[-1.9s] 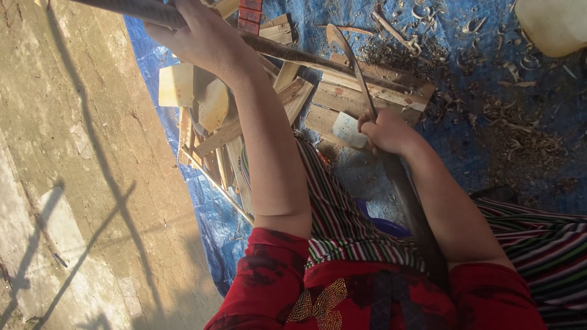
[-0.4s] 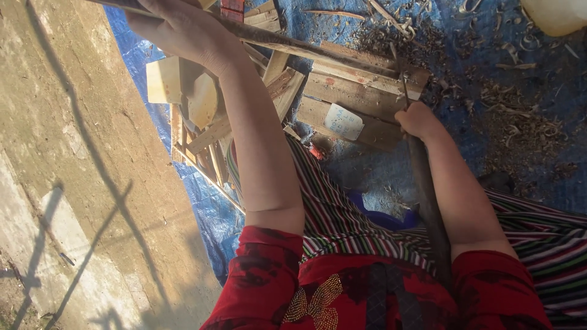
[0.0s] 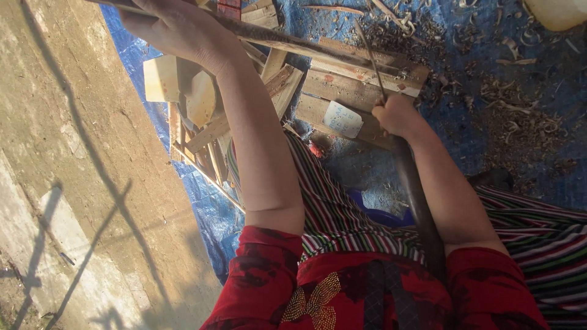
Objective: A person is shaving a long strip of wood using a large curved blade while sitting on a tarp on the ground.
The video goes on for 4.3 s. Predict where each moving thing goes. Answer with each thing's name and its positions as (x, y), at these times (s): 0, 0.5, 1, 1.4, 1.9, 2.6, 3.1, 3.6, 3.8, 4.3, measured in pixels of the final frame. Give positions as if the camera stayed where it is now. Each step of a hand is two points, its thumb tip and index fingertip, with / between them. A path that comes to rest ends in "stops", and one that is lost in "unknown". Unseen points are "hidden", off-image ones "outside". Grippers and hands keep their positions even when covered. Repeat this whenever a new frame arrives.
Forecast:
long dark wooden strip: (255, 34) (256, 36) (260, 24) (260, 25) (256, 31) (251, 30) (243, 31) (248, 32) (254, 30) (254, 30)
long-handled curved blade: (402, 148) (414, 152) (400, 152) (394, 162) (397, 157) (399, 144) (411, 146) (403, 145) (397, 150) (389, 155)
right hand: (376, 110)/(376, 115) (397, 118)/(402, 128) (374, 113)/(371, 119) (364, 124)/(359, 125) (368, 121)/(365, 124) (377, 106)/(376, 114) (392, 112)/(393, 117) (381, 108)/(383, 115) (369, 112)/(367, 116) (363, 118)/(358, 119)

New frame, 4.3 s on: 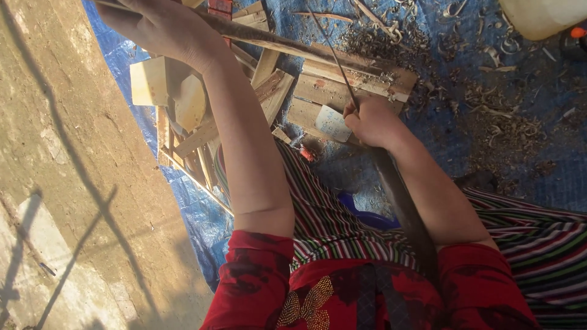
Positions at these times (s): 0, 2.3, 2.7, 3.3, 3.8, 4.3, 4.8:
long dark wooden strip: (244, 33) hidden (245, 22) (232, 35) (232, 39) (228, 42) (232, 39)
long-handled curved blade: (380, 156) (384, 150) (381, 148) (389, 147) (396, 150) (393, 152) (386, 153)
right hand: (354, 120)/(349, 121) (353, 106)/(356, 114) (352, 106)/(354, 111) (368, 107)/(372, 116) (381, 111)/(382, 122) (378, 115)/(378, 126) (366, 113)/(371, 125)

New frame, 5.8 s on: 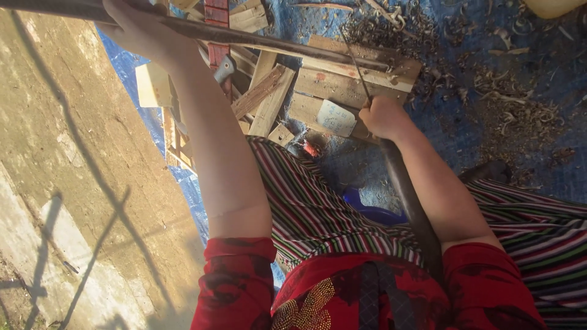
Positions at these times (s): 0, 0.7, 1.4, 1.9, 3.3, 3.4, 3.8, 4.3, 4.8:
long dark wooden strip: (227, 36) (227, 31) (227, 33) hidden (256, 22) (254, 18) (241, 26) (235, 26) (237, 33)
long-handled curved blade: (390, 151) (379, 152) (406, 140) (390, 131) (392, 144) (373, 162) (390, 142) (397, 141) (404, 145)
left hand: (108, 2)/outside outside (106, 6)/(108, 1) unknown
right hand: (367, 114)/(369, 122) (350, 110)/(348, 114) (390, 102)/(389, 113) (361, 96)/(357, 103) (359, 104)/(357, 110) (339, 115)/(335, 118) (367, 102)/(366, 109) (375, 102)/(375, 110) (382, 104)/(382, 118)

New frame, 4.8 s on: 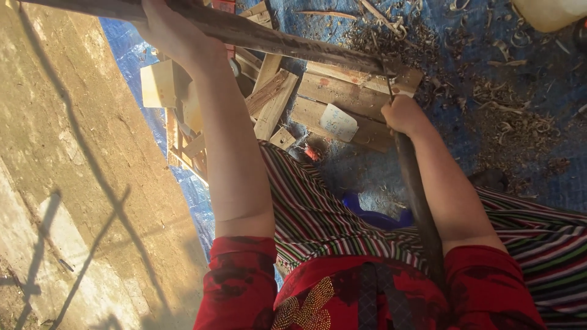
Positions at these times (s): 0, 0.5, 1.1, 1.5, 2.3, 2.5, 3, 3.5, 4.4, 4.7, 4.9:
long dark wooden strip: (248, 34) (243, 34) (252, 31) (249, 30) (243, 38) (243, 33) (239, 31) (248, 34) (321, 5) (316, 5) (319, 11)
long-handled curved blade: (405, 149) (386, 151) (379, 162) (386, 155) (387, 160) (398, 149) (415, 148) (397, 159) (405, 145) stops
left hand: outside outside outside outside (148, 2)/outside outside outside outside outside outside outside
right hand: (385, 109)/(385, 123) (362, 110)/(366, 118) (348, 114)/(352, 118) (363, 112)/(363, 117) (364, 116)/(366, 121) (372, 110)/(370, 117) (396, 112)/(398, 123) (383, 118)/(388, 123) (388, 107)/(393, 110) stops

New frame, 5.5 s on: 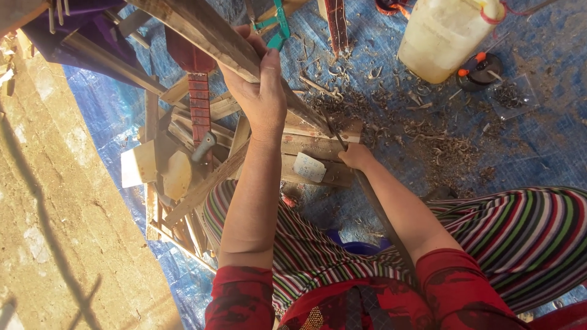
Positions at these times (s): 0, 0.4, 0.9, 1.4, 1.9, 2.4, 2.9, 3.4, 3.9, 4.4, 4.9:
long dark wooden strip: (271, 81) (271, 86) (261, 80) (249, 83) (250, 82) (252, 84) (231, 92) (228, 96) (231, 100) (238, 98) (223, 97)
long-handled curved blade: (366, 187) (368, 188) (368, 188) (369, 188) (369, 186) (368, 187) (362, 178) (360, 188) (361, 190) (353, 188) (355, 200)
left hand: (273, 58)/(247, 31) (270, 56)/(243, 34) (254, 52)/(235, 36) (227, 50)/(214, 38) (229, 50)/(217, 39) (233, 50)/(218, 39) (201, 79)/(195, 71) (186, 83)/(182, 75) (177, 76)/(170, 67) (180, 75)/(189, 72) (174, 68)/(191, 74)
right hand: (343, 156)/(348, 161) (344, 157)/(348, 163) (345, 157)/(351, 161) (346, 155)/(352, 162) (346, 156)/(351, 164) (345, 156)/(350, 164) (336, 150)/(338, 150) (331, 156)/(335, 161) (335, 156)/(339, 165) (321, 153)/(322, 158) (317, 157)/(320, 156)

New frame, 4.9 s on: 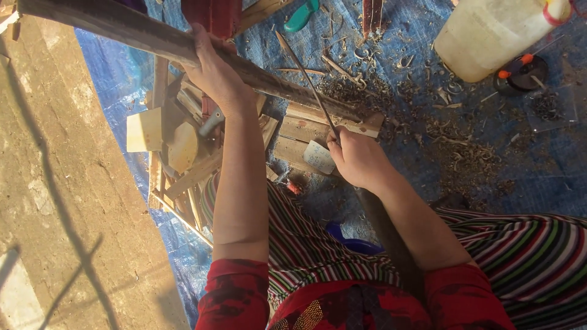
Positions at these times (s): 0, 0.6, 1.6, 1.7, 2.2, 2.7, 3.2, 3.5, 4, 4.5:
long dark wooden strip: (243, 71) (257, 69) (257, 74) (255, 69) (253, 71) (251, 74) (253, 75) (254, 68) (258, 70) (259, 71)
long-handled curved blade: (367, 194) (375, 186) (374, 181) (378, 184) (373, 181) (375, 178) stops
left hand: (192, 31)/(210, 40) (202, 44)/(203, 39) (206, 37)/(204, 31) (206, 36)/(201, 30) (200, 30)/(199, 38) (201, 42)/(207, 45) (201, 40)/(195, 33) (199, 39)/(203, 35) (201, 43)/(209, 44) (204, 40)/(199, 32)
right hand: (333, 145)/(336, 144) (340, 132)/(347, 143) (347, 138)/(346, 141) (347, 139)/(344, 141) (343, 137)/(344, 141) (348, 137)/(347, 141) (352, 138)/(350, 141) (351, 137)/(353, 143) (350, 135)/(348, 138) (351, 139)/(351, 145)

